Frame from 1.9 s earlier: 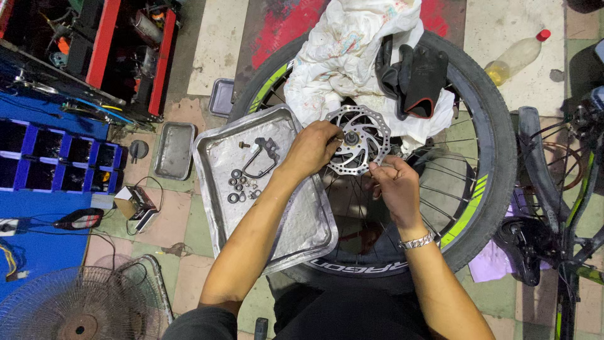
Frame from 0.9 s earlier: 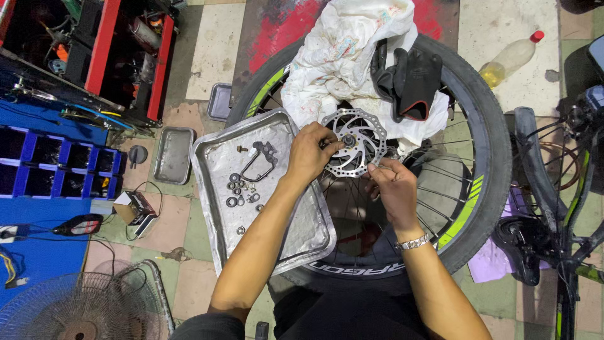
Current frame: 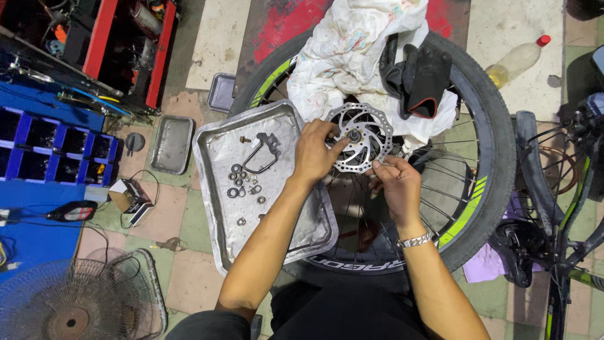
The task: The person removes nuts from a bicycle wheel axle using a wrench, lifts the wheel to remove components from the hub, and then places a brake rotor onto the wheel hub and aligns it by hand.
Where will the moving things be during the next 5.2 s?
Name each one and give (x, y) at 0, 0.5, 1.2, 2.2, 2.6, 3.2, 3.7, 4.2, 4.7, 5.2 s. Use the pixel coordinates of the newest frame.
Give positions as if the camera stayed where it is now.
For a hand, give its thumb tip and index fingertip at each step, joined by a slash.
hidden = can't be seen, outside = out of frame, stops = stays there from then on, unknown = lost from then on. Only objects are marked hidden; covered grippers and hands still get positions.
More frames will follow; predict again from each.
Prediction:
small rotor bolt: hidden hidden (337, 149) (355, 152) (354, 148) (353, 147) (354, 147) (354, 148) (353, 147) hidden
left hand: (344, 141)/(340, 133) (259, 166)/(257, 165) (338, 153)/(336, 143) (354, 157)/(353, 149) (353, 151)/(353, 145) (354, 151)/(350, 145) (353, 151)/(351, 146) (356, 152)/(350, 145) (351, 153)/(348, 143) (248, 193)/(247, 189)
right hand: (376, 164)/(378, 159) (376, 165)/(378, 160) (377, 168)/(376, 167) (378, 168)/(376, 168) (378, 168)/(376, 168) (377, 169)/(375, 169) (379, 169)/(377, 168) (380, 167)/(378, 167) (379, 167)/(378, 166) (360, 177)/(364, 169)

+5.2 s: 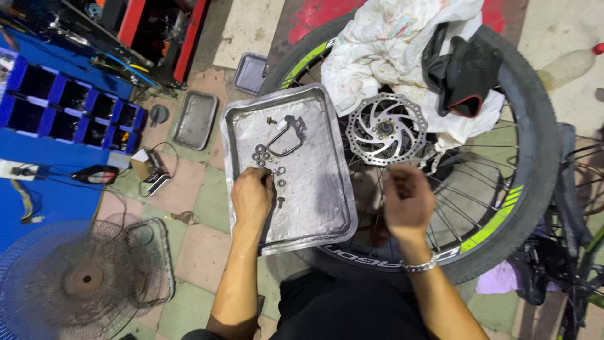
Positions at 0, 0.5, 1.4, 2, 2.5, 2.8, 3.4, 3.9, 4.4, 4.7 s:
small rotor bolt: hidden hidden (369, 180) (389, 140) stops
left hand: (268, 176)/(267, 173) (278, 173)/(275, 163) (366, 178)/(364, 173) (372, 169)/(370, 161) stops
right hand: (387, 174)/(392, 166) (342, 189)/(343, 178) (374, 187)/(376, 176) (393, 142)/(393, 139) (392, 142)/(396, 137) (392, 145)/(394, 140) (392, 143)/(396, 137) (391, 142)/(398, 137) (390, 142)/(395, 138) (391, 142)/(391, 137)

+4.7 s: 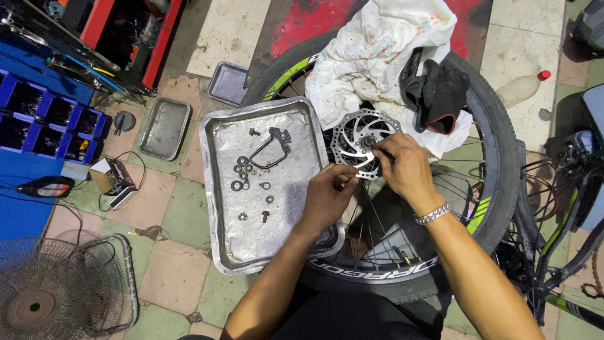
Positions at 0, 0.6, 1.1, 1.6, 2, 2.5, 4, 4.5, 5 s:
left hand: (357, 181)/(356, 173) (357, 181)/(357, 174) (358, 181)/(356, 174) (358, 182)/(358, 173) (358, 181)/(357, 173) (358, 181)/(358, 173) (358, 181)/(357, 172) (353, 179)/(352, 173) (274, 171)/(265, 168)

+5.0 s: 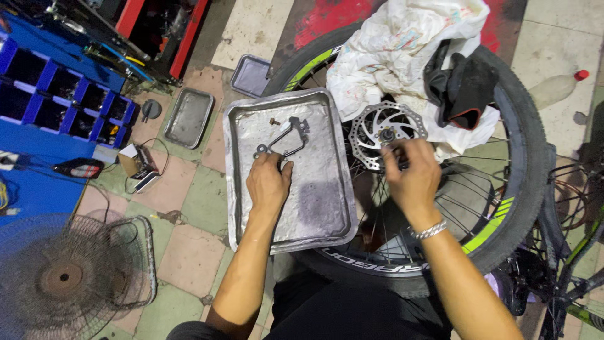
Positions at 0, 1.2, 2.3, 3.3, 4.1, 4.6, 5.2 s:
silver disc brake rotor: (388, 136) (388, 144) stops
left hand: (289, 165)/(280, 161) (381, 184)/(386, 171) stops
right hand: (385, 150)/(394, 148) (409, 144)/(411, 138) (397, 144)/(403, 140) (400, 148)/(403, 142) (402, 147)/(401, 142) (400, 147)/(406, 144) (401, 149)/(407, 143)

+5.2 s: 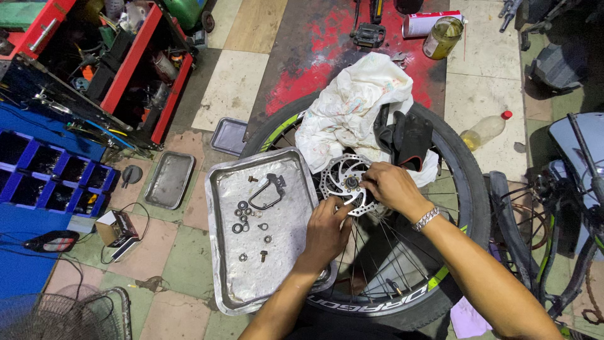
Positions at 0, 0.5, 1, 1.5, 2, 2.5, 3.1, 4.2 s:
left hand: (349, 219)/(351, 207) (350, 220)/(351, 207) (350, 220)/(352, 205) (348, 221)/(348, 207) (316, 226)/(313, 212) (262, 204)/(260, 202) (339, 175)/(341, 168) (344, 179)/(346, 174)
right hand: (363, 185)/(367, 179) (366, 185)/(360, 179) (362, 185)/(362, 179) (364, 182)/(361, 177) (364, 184)/(359, 177) (359, 185)/(363, 178) (356, 215)/(382, 168) (351, 219)/(386, 169)

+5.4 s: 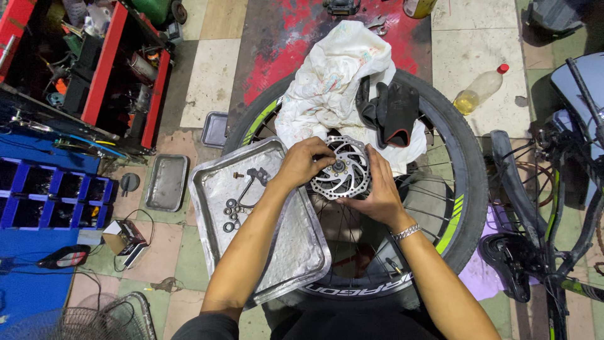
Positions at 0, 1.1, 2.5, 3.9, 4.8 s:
left hand: (332, 162)/(332, 156) (329, 163)/(330, 153) (228, 179)/(227, 175) (339, 158)/(343, 152) (337, 154)/(338, 148)
right hand: (338, 203)/(372, 145) (338, 202)/(369, 146) (335, 208)/(356, 162) (351, 190)/(375, 163) (353, 189)/(378, 164)

